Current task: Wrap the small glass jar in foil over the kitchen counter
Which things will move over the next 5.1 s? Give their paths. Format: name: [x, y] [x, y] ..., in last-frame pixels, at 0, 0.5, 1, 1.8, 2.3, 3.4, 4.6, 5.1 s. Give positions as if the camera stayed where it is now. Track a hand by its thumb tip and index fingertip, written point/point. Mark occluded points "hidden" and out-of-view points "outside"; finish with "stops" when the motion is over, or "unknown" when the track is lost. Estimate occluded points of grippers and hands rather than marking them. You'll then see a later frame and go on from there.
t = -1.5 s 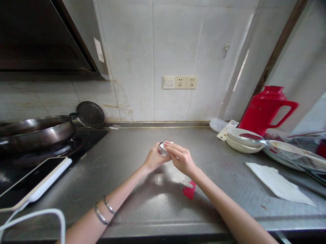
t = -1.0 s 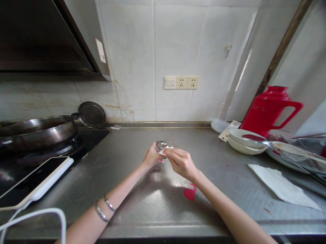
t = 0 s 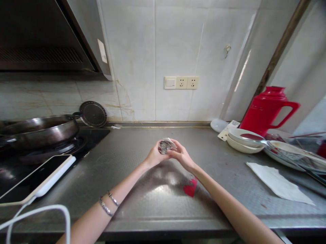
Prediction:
small glass jar: [166, 146] [167, 149] [168, 148] [165, 150] [163, 150] [165, 154] [163, 150] [164, 150]
small white wipe: [169, 140] [170, 140] [172, 140] [171, 140] [167, 145] [165, 150] [162, 151] [169, 143]
left hand: [172, 155]/[167, 142] [173, 167]/[162, 136] [173, 161]/[167, 135] [173, 161]/[165, 143] [172, 160]/[164, 143] [175, 163]/[168, 146] [172, 157]/[167, 147] [172, 157]/[166, 148]
right hand: [168, 151]/[166, 140] [170, 146]/[170, 141] [172, 142]/[170, 142] [174, 142]/[171, 143] [171, 147]/[168, 150] [169, 155]/[163, 155] [169, 156]/[162, 155] [171, 148]/[165, 146]

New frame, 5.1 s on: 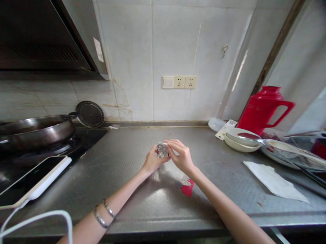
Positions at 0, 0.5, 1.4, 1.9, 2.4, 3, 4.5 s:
small glass jar: [162, 150] [159, 150] [160, 148] [164, 153] [161, 148] [163, 150] [165, 156]
small white wipe: [166, 143] [159, 153] [164, 148] [169, 140] [163, 139] [166, 138] [163, 146]
left hand: [170, 157]/[164, 148] [166, 157]/[163, 149] [168, 153]/[162, 149] [172, 162]/[165, 146] [170, 156]/[164, 144] [171, 168]/[158, 137] [171, 166]/[167, 146]
right hand: [168, 148]/[162, 146] [162, 157]/[157, 159] [167, 150]/[165, 153] [174, 140]/[170, 141] [164, 154]/[162, 141] [165, 148]/[163, 142] [168, 150]/[161, 148]

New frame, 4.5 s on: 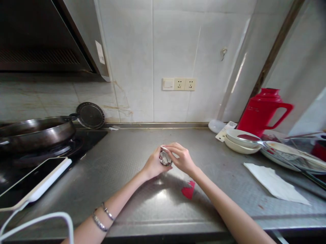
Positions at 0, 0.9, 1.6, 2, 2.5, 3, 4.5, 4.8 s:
small glass jar: [166, 157] [162, 154] [164, 154] [163, 153] [166, 156] [163, 158] [160, 149] [159, 148]
small white wipe: [164, 148] [164, 152] [166, 147] [166, 149] [168, 145] [161, 153] [162, 151] [161, 155]
left hand: [171, 168]/[168, 148] [171, 164]/[164, 145] [172, 165]/[164, 145] [172, 163]/[163, 145] [174, 169]/[168, 147] [172, 165]/[166, 148] [169, 158]/[163, 147] [167, 156]/[161, 147]
right hand: [168, 152]/[162, 149] [168, 157]/[162, 156] [169, 151]/[163, 150] [170, 153]/[164, 154] [169, 147]/[165, 149] [166, 158]/[160, 158] [168, 156]/[162, 156] [166, 160]/[161, 160]

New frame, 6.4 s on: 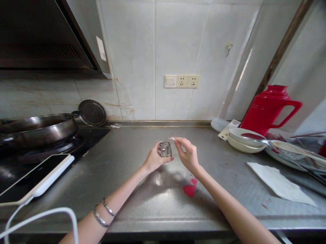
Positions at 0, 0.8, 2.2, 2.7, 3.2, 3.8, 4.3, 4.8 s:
small glass jar: [164, 149] [164, 148] [166, 150] [166, 151] [165, 151] [166, 151] [167, 156] [164, 154]
small white wipe: [171, 139] [164, 139] [172, 140] [169, 141] [168, 143] [172, 142] [164, 146] [164, 150]
right hand: [175, 143]/[171, 141] [166, 155]/[164, 139] [173, 141]/[170, 143] [173, 144]/[168, 144] [174, 147]/[167, 147] [177, 144]/[171, 145] [171, 151]/[164, 150] [171, 155]/[163, 153]

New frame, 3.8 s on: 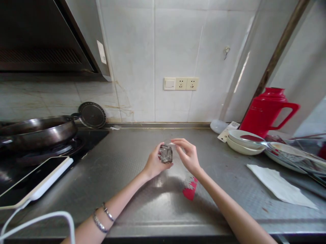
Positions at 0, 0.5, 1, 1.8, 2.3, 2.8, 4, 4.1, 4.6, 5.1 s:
small white wipe: [172, 144] [164, 148] [163, 153] [162, 147] [160, 154] [168, 143] [164, 149] [164, 150] [165, 145] [161, 148]
left hand: [173, 164]/[164, 144] [174, 167]/[169, 147] [172, 165]/[165, 143] [173, 163]/[167, 146] [171, 157]/[166, 147] [174, 161]/[168, 147] [171, 155]/[167, 149] [170, 154]/[166, 150] [171, 159]/[165, 148] [172, 162]/[167, 149]
right hand: [177, 146]/[170, 147] [170, 153]/[163, 152] [170, 157]/[162, 156] [171, 152]/[162, 148] [169, 158]/[159, 154] [173, 144]/[168, 144] [173, 155]/[164, 150] [173, 155]/[164, 151] [172, 149]/[164, 145] [171, 154]/[160, 150]

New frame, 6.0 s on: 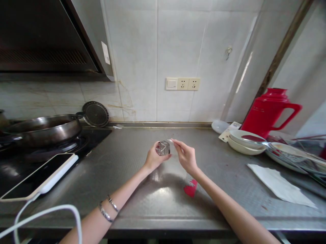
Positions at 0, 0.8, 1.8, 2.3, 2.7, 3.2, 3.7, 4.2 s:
small glass jar: [163, 148] [166, 149] [167, 151] [165, 151] [166, 154] [166, 155] [166, 152] [166, 151]
small white wipe: [171, 141] [168, 141] [171, 142] [174, 138] [165, 143] [163, 149] [172, 139] [168, 142]
left hand: [171, 155]/[164, 144] [173, 158]/[167, 145] [173, 165]/[168, 141] [174, 164]/[166, 142] [175, 166]/[168, 144] [175, 165]/[169, 145] stops
right hand: [175, 146]/[170, 143] [167, 152]/[165, 140] [172, 141]/[167, 146] [176, 141]/[171, 141] [172, 148]/[165, 144] [171, 154]/[162, 150] [179, 143]/[172, 140] [174, 147]/[167, 143]

